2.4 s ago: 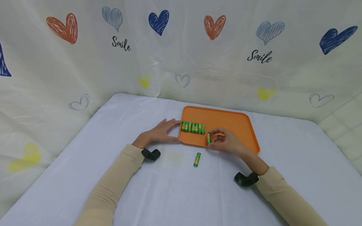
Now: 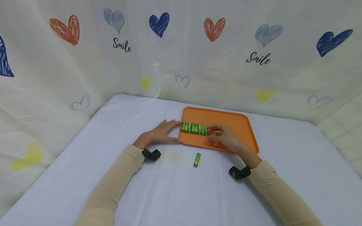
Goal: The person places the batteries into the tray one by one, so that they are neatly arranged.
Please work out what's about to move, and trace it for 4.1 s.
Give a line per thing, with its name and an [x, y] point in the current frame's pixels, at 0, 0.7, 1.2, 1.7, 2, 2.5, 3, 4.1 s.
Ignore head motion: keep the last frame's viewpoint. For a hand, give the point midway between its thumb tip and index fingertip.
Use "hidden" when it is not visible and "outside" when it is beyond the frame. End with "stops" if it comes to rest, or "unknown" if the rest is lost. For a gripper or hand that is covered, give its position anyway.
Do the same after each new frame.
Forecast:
green and yellow battery: [197, 160] [197, 160] [197, 160] [197, 159] [197, 159] [198, 158] [200, 154] [212, 135]
right hand: [211, 134] [206, 145] [204, 154] [201, 161] [201, 161] [201, 160] [203, 155] [216, 135]

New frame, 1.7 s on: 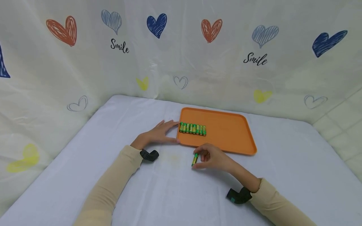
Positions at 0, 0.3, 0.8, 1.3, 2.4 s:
green and yellow battery: [195, 159] [195, 159] [196, 158] [198, 154] [210, 135]
right hand: [199, 161] [199, 161] [199, 160] [201, 156] [214, 135]

